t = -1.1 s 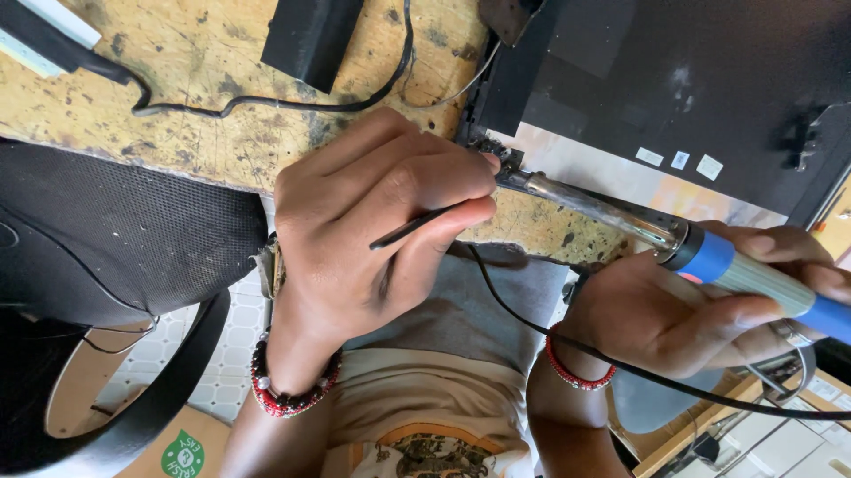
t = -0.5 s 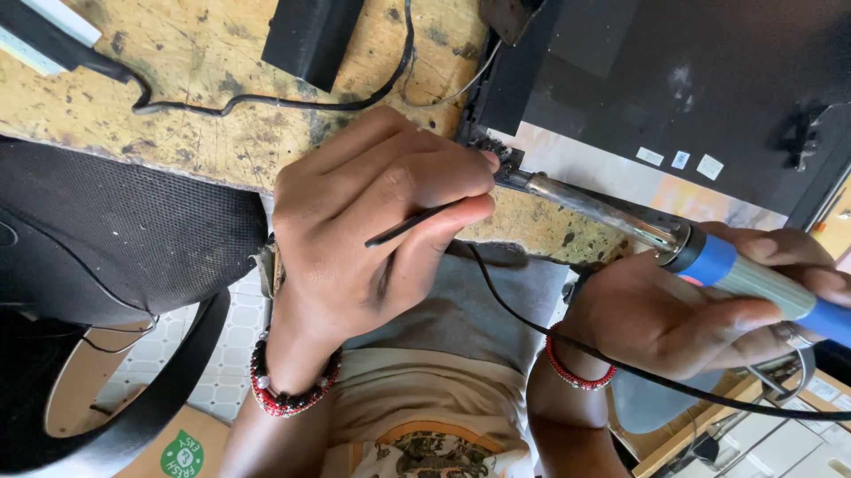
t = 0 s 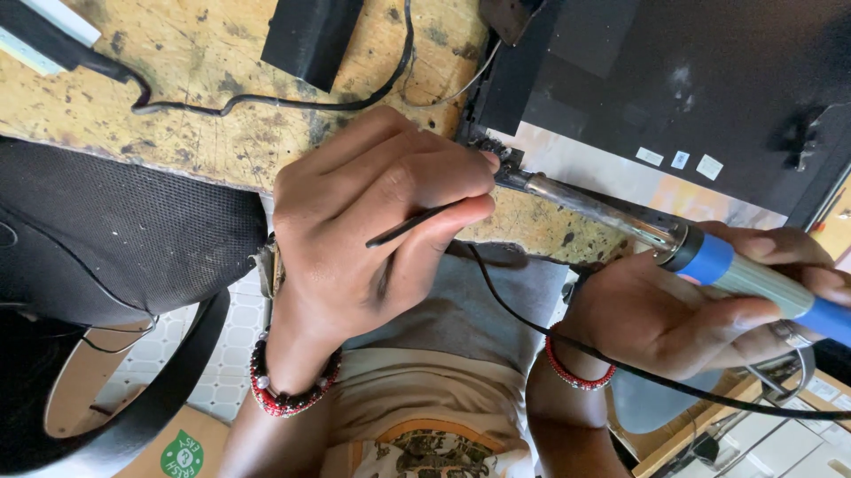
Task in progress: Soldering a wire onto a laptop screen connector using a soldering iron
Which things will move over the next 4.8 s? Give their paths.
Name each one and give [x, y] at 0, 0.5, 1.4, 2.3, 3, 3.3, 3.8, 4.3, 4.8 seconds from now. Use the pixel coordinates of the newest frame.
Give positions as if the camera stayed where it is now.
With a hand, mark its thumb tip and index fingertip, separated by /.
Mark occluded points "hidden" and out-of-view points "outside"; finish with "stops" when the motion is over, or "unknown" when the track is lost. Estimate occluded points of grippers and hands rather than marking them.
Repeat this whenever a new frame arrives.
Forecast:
right hand: [767, 317]/[823, 280] [763, 314]/[825, 279] [767, 314]/[828, 272] [765, 315]/[825, 275] [763, 319]/[823, 287] [752, 316]/[824, 286] [758, 322]/[823, 297] [767, 321]/[832, 285] [751, 324]/[827, 301]

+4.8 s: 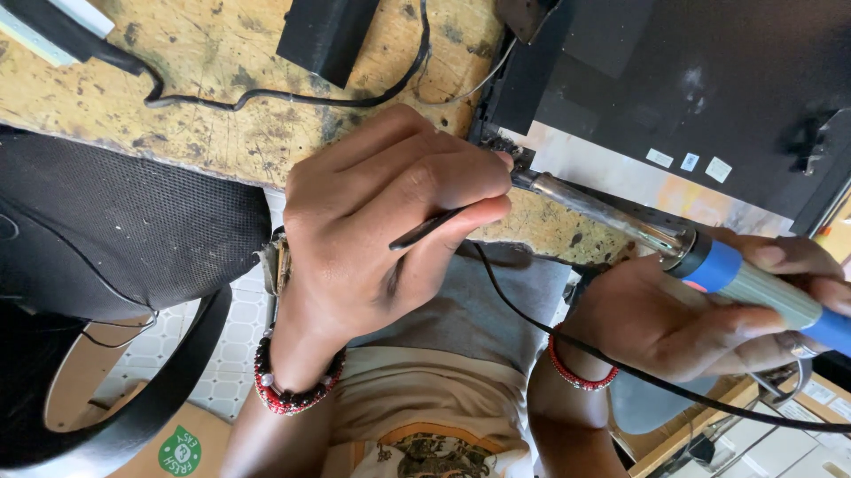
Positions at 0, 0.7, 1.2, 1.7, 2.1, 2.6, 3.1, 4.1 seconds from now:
right hand: [760, 327]/[838, 306] [755, 261]/[789, 314] [767, 326]/[835, 300] [758, 321]/[832, 303] [764, 321]/[829, 298] [765, 325]/[832, 301] [765, 325]/[829, 294] [764, 322]/[835, 303]

